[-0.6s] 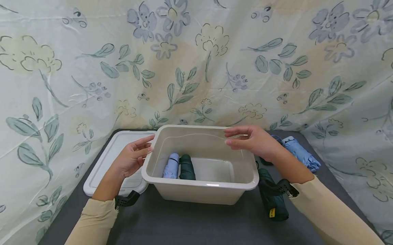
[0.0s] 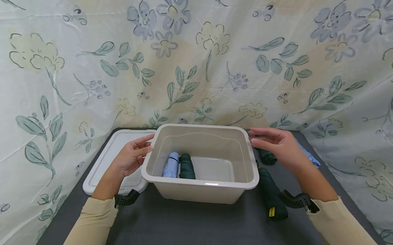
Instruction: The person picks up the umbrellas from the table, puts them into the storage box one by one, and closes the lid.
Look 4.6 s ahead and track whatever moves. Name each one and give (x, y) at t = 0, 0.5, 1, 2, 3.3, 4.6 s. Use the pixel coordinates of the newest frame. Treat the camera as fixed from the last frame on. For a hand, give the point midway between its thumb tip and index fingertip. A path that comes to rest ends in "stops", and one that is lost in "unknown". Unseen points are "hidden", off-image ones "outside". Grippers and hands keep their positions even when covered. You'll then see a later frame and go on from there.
right hand: (253, 137) (266, 151) (272, 166) (267, 184) (265, 187) (264, 188)

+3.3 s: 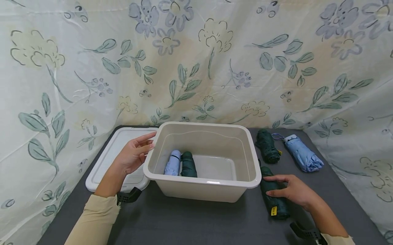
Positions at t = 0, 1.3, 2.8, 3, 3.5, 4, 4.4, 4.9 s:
dark green folded umbrella with yellow tag: (273, 193) (273, 193) (272, 190) (273, 189) (277, 183) (279, 173) (277, 167) (270, 158)
right hand: (267, 187) (267, 188) (269, 185) (270, 183) (272, 174) (275, 162) (276, 155) (266, 147)

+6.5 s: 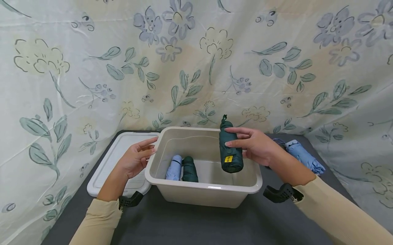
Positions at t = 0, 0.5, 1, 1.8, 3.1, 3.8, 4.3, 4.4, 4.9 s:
dark green folded umbrella with yellow tag: (230, 147) (220, 148) (212, 153) (205, 163) (205, 171) stops
right hand: (227, 136) (218, 138) (208, 144) (199, 157) (200, 162) (210, 150) (223, 140) (225, 139) (242, 133)

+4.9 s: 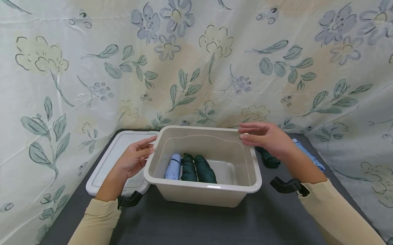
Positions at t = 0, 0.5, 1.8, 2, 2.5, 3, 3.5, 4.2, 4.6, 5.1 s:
light blue loosely folded umbrella: (309, 156) (309, 156) (309, 156) (309, 156) (299, 157) (295, 157) (296, 158) (297, 155) (294, 163) (294, 163)
right hand: (242, 132) (270, 133) (306, 143) (303, 145) (299, 151) (297, 153) (295, 153) (294, 154) stops

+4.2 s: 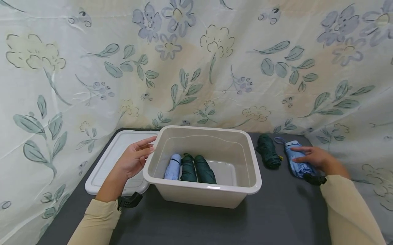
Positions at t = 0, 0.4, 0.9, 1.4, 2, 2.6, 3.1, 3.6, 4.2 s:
light blue loosely folded umbrella: (298, 159) (297, 164) (297, 164) (298, 160) (296, 161) (286, 168) (285, 170) (280, 171) (272, 167)
right hand: (295, 155) (295, 158) (295, 158) (294, 154) (292, 154) (288, 158) (286, 157) (282, 155) (277, 150)

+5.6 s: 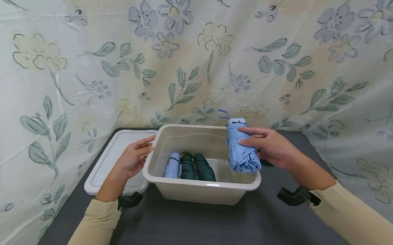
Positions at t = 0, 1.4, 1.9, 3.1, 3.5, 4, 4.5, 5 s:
light blue loosely folded umbrella: (242, 146) (210, 167) (207, 169) (217, 172) stops
right hand: (241, 135) (207, 154) (203, 160) (221, 146) (234, 137) (257, 128) (268, 131) (270, 134)

